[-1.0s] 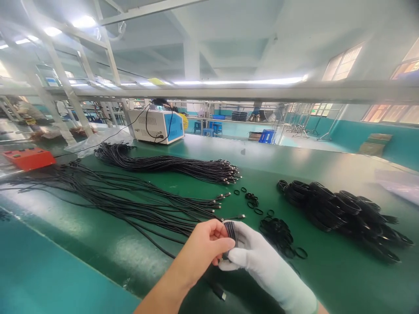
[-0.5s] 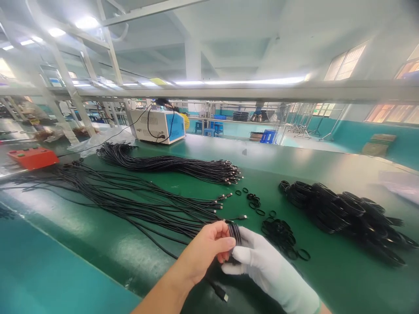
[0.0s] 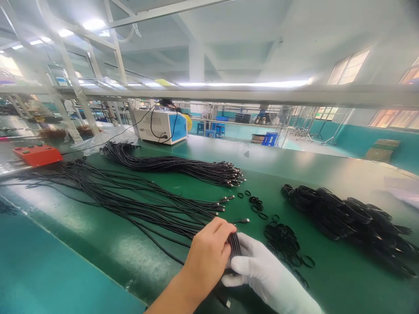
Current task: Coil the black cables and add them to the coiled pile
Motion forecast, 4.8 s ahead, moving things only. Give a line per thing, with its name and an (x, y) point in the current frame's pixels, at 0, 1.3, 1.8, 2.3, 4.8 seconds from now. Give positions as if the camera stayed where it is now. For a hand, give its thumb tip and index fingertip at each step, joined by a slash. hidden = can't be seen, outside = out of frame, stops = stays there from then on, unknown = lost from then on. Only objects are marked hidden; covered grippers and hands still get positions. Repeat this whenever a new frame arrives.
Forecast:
black cable: (234, 247) (263, 216) hidden hidden hidden
black cable: hidden hidden hidden (157, 248) (217, 229)
left hand: (220, 241)/(237, 233) (217, 212)/(215, 209) (224, 236)/(227, 234) (153, 221)/(154, 218) (201, 222)/(210, 226)
right hand: (234, 264)/(224, 241) (264, 228)/(260, 210) unknown

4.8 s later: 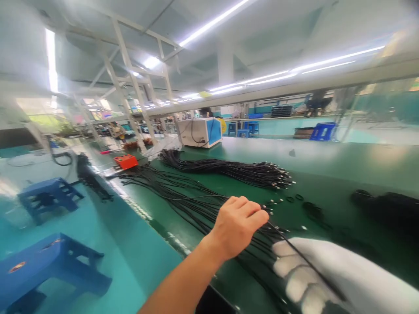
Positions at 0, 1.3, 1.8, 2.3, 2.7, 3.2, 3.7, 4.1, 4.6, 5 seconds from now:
black cable: (268, 225) (325, 278) (306, 252) (315, 255) (308, 271) (305, 266) (308, 259) (300, 271) (296, 282) (303, 252)
right hand: (298, 248)/(279, 258) (354, 210)/(332, 207) (329, 265)/(288, 254) (342, 229)/(322, 227) (345, 282)/(316, 264) (315, 254)/(295, 243) (337, 245)/(320, 240) (301, 258)/(286, 249) (315, 280)/(289, 266) (317, 230)/(295, 218)

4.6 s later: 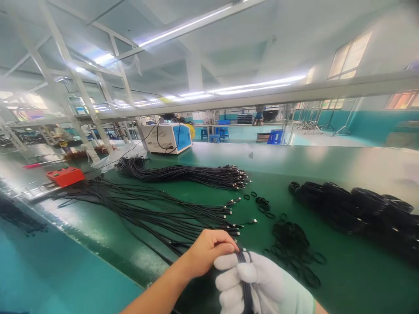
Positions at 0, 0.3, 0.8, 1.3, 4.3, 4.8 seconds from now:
black cable: (245, 279) (254, 247) (253, 249) (239, 273) (254, 223) (232, 247)
left hand: (232, 250)/(237, 256) (221, 248)/(224, 257) (235, 265)/(234, 279) (238, 262)/(230, 256) (227, 236)/(233, 252) (227, 220)/(228, 227)
right hand: (247, 275)/(233, 267) (255, 227)/(243, 218) (248, 233)/(238, 224) (237, 278)/(232, 265) (251, 198)/(237, 191) (233, 245)/(215, 240)

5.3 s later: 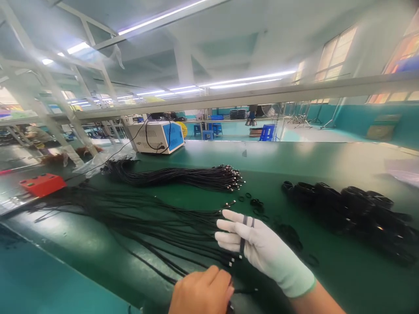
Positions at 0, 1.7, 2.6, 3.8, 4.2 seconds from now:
black cable: (243, 240) (243, 251) (228, 280) (232, 272) (228, 269)
left hand: (219, 281)/(222, 288) (217, 280)/(225, 278) (223, 268)/(220, 267) (225, 256)/(226, 257) (222, 273)/(225, 259)

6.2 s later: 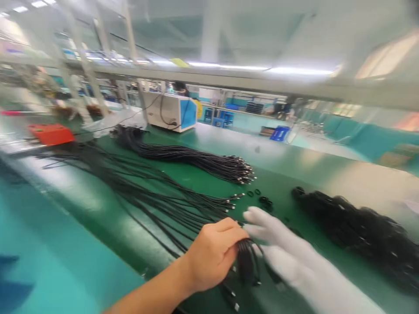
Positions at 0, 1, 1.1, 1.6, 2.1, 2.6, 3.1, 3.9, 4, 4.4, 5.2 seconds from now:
black cable: (247, 260) (259, 248) (254, 248) (257, 244) (261, 253) (266, 257) (282, 263) (290, 238) (283, 239) (269, 246) (303, 249)
small black elastic band: hidden hidden hidden hidden hidden hidden (285, 232) (275, 247) (273, 250) (266, 260) (274, 240)
left hand: (240, 242)/(259, 244) (247, 233)/(250, 228) (245, 235)/(248, 232) (249, 263)/(253, 265) (247, 239)/(254, 244) (259, 233)/(261, 229) (280, 233)/(280, 234) unknown
right hand: (267, 266)/(250, 238) (255, 252)/(242, 248) (247, 254)/(237, 250) (257, 235)/(248, 239) (251, 262)/(244, 256) (263, 281)/(250, 262) (279, 265)/(263, 254) (292, 269)/(277, 244) (281, 262)/(269, 239) (257, 261)/(251, 222) (322, 271)/(281, 235)

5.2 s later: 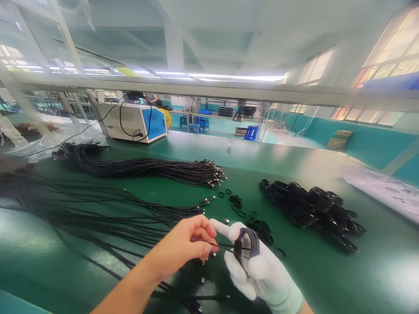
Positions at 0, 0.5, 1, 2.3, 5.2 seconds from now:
black cable: (247, 249) (236, 253) (225, 242) (221, 248) hidden
left hand: (215, 254)/(218, 244) (220, 232)/(229, 217) (222, 226)/(220, 230) (207, 235)/(217, 221) (131, 245)/(137, 245)
right hand: (253, 270)/(231, 239) (241, 256)/(215, 238) (220, 250)/(216, 226) (226, 245)/(207, 241) unknown

